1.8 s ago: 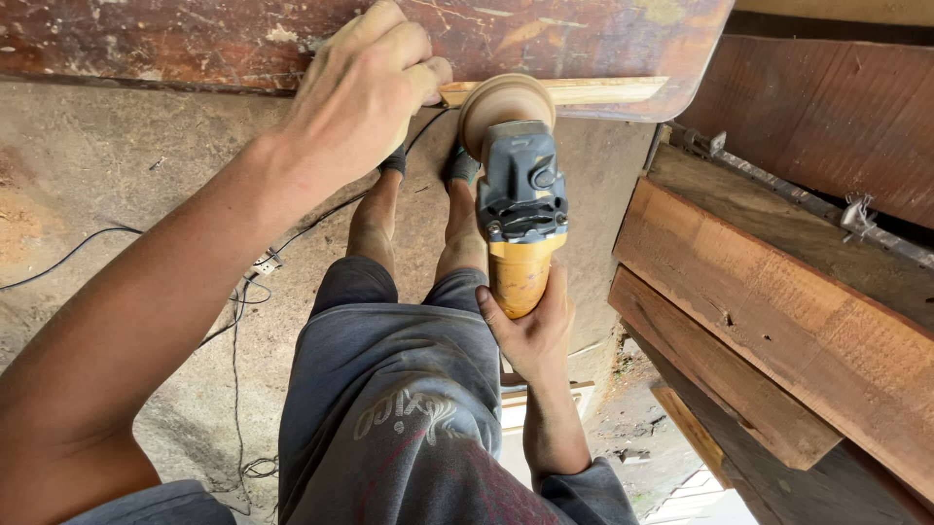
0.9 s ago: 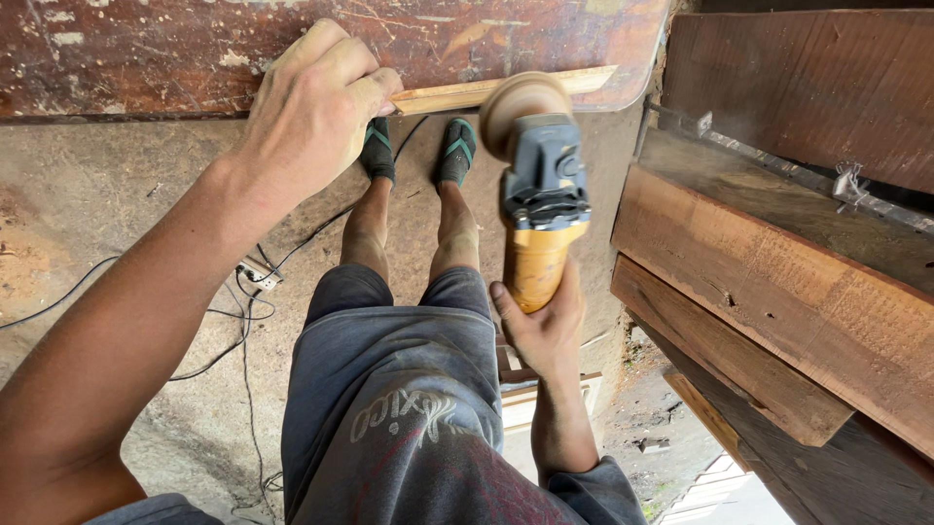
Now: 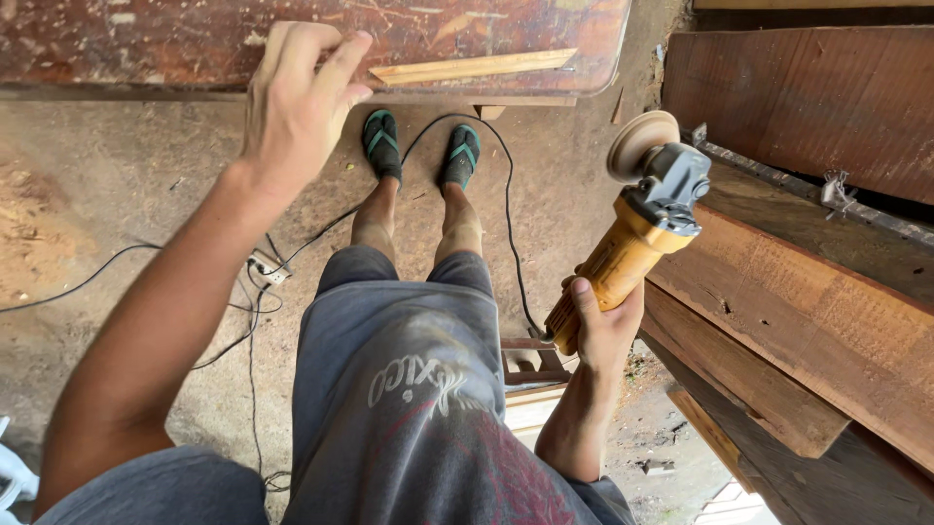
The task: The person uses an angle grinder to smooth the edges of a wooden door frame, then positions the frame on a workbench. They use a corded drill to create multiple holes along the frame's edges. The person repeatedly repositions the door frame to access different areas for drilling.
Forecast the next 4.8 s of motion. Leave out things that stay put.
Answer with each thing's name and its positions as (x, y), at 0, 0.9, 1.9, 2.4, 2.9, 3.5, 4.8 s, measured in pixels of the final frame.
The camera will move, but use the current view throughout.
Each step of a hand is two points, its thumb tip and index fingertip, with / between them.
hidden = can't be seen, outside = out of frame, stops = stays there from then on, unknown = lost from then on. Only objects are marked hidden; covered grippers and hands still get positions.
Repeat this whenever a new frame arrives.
yellow angle grinder: (639, 233) (732, 280) outside outside hidden hidden hidden
thin wooden molding strip: (474, 66) (474, 66) (616, 205) (683, 270) (634, 409) (568, 484) (440, 430)
left hand: (358, 98)/(361, 46) (593, 399)/(591, 328) (108, 26)/outside outside (344, 84)/(251, 3) (580, 486)/(593, 486) (521, 408)/(531, 418)
right hand: (577, 281)/(602, 262) (655, 333)/(659, 291) (480, 80)/(467, 45) (636, 297)/(656, 294) (610, 428)/(622, 428) (555, 497)/(563, 491) (441, 434)/(438, 435)

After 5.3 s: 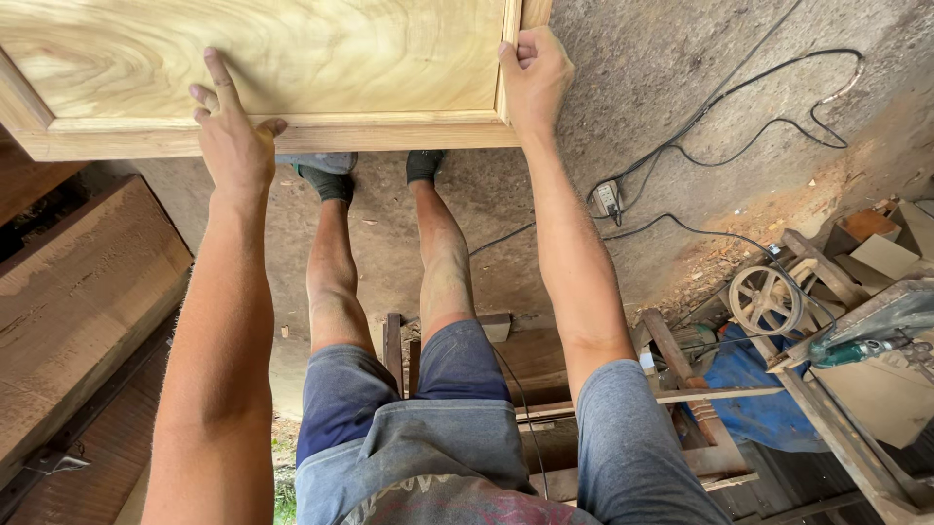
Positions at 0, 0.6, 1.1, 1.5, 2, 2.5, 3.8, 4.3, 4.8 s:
thin wooden molding strip: (508, 51) (506, 65) (505, 64) (507, 51) (507, 46) (502, 28) (500, 54) stops
framed wooden door panel: (277, 61) (277, 61) (277, 61) (277, 61) (277, 61) (287, 51) (133, 31) (139, 29) (129, 37)
left hand: (283, 122)/(206, 47) (279, 119)/(202, 42) (273, 116)/(202, 43) (273, 117)/(200, 43) (272, 111)/(204, 39) (255, 107)/(208, 42) (33, 84)/outside (38, 84)/(15, 74) (21, 82)/outside
right hand: (505, 43)/(516, 45) (497, 76)/(529, 41) (498, 72)/(527, 46) (515, 32)/(529, 16) outside outside (258, 100)/outside (268, 103)/outside (275, 104)/outside

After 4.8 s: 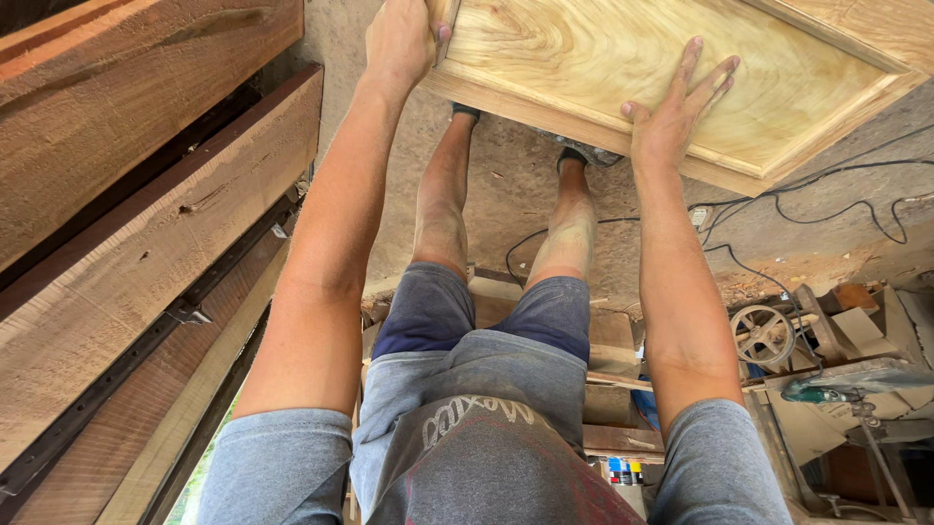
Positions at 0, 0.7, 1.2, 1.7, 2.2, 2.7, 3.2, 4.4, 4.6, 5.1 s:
framed wooden door panel: (649, 70) (650, 72) (606, 65) (582, 53) (577, 84) (643, 70) stops
left hand: (441, 24)/(421, 7) (448, 29)/outside (438, 28)/outside (434, 30)/outside (450, 61)/(411, 5) (547, 309)/(540, 268) (488, 345)/(462, 314) (504, 344)/(479, 313) (489, 342)/(463, 313) (483, 339)/(457, 309)
right hand: (623, 112)/(699, 39) (623, 116)/(701, 43) (629, 108)/(701, 43) (625, 105)/(702, 46) (632, 160)/(705, 141) (645, 359)/(657, 348) (709, 345)/(720, 321) (699, 353)/(707, 332) stops

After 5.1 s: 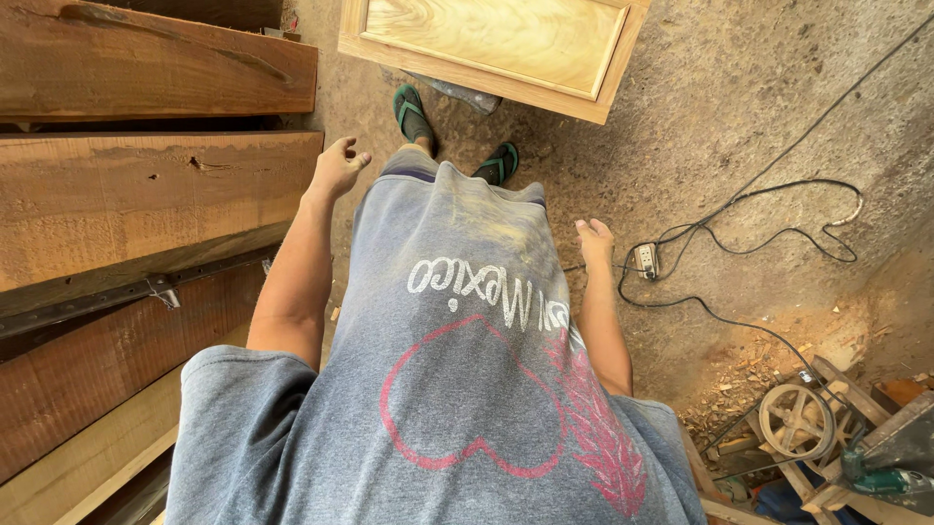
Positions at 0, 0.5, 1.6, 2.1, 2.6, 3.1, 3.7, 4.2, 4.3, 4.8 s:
framed wooden door panel: (489, 41) (489, 41) (489, 41) (489, 41) (489, 41) (490, 46) (467, 276) (379, 475) (362, 483) (351, 470)
left hand: (367, 156)/(350, 138) (370, 156)/(353, 138) (355, 140)/(341, 121) (350, 55)/(341, 33) outside outside (564, 203)/(557, 187) (492, 504)/(491, 481) (467, 524)/(469, 501) outside
right hand: (576, 216)/(591, 214) (572, 221)/(587, 220) (558, 216)/(574, 217) (513, 212)/(533, 217) (572, 116)/(594, 123) (592, 132)/(608, 157) (391, 405)/(384, 390) (241, 505)/(246, 468) (224, 502)/(227, 467) (254, 500)/(259, 472)

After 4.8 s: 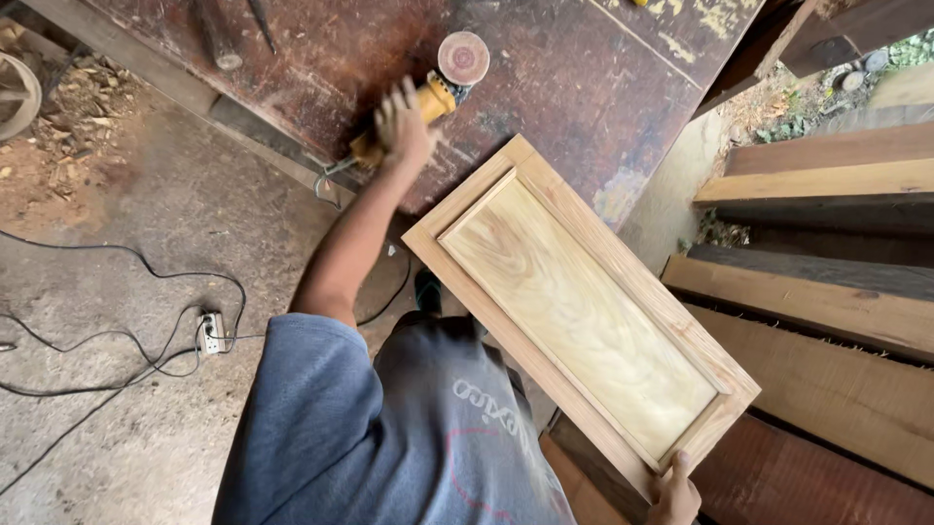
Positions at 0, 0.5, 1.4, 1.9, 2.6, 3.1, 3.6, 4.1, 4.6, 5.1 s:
yellow angle grinder: (426, 102) outside outside stops
framed wooden door panel: (581, 318) (564, 260) (518, 194) (492, 198) (488, 226) (519, 181) stops
left hand: (441, 133)/(401, 76) (332, 17)/outside (381, 142)/(361, 130) (457, 225)/(458, 218) (462, 224)/(457, 215) (359, 451)/(334, 447) outside/(314, 517) (235, 524)/outside outside outside
right hand: (683, 448)/(660, 464) (665, 383)/(646, 402) (634, 300)/(634, 310) (615, 311)/(634, 301) (619, 317)/(638, 304) (576, 412)/(586, 423) (453, 358)/(467, 338) (364, 371)/(377, 358) (127, 165)/(145, 154) (108, 179)/(138, 188)

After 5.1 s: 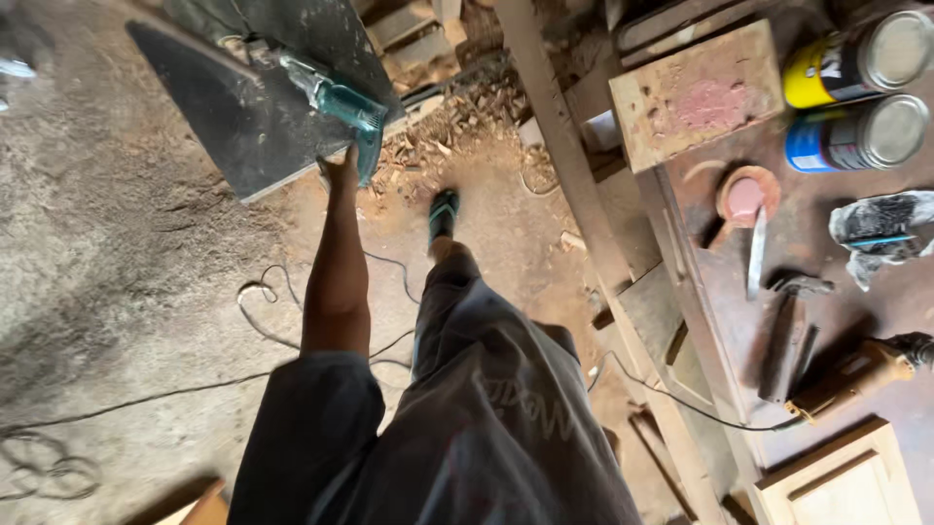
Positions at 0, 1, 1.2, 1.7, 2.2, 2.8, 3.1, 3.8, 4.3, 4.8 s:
green corded drill: (336, 99) (356, 107) (427, 131) (683, 360) outside outside outside outside outside outside
left hand: (362, 130)/(308, 145) (416, 88)/(401, 94) (500, 197)/(496, 167) outside outside outside outside outside outside outside
right hand: (588, 383)/(591, 387) (531, 446)/(531, 458) (567, 466)/(574, 468) outside outside outside outside outside outside outside

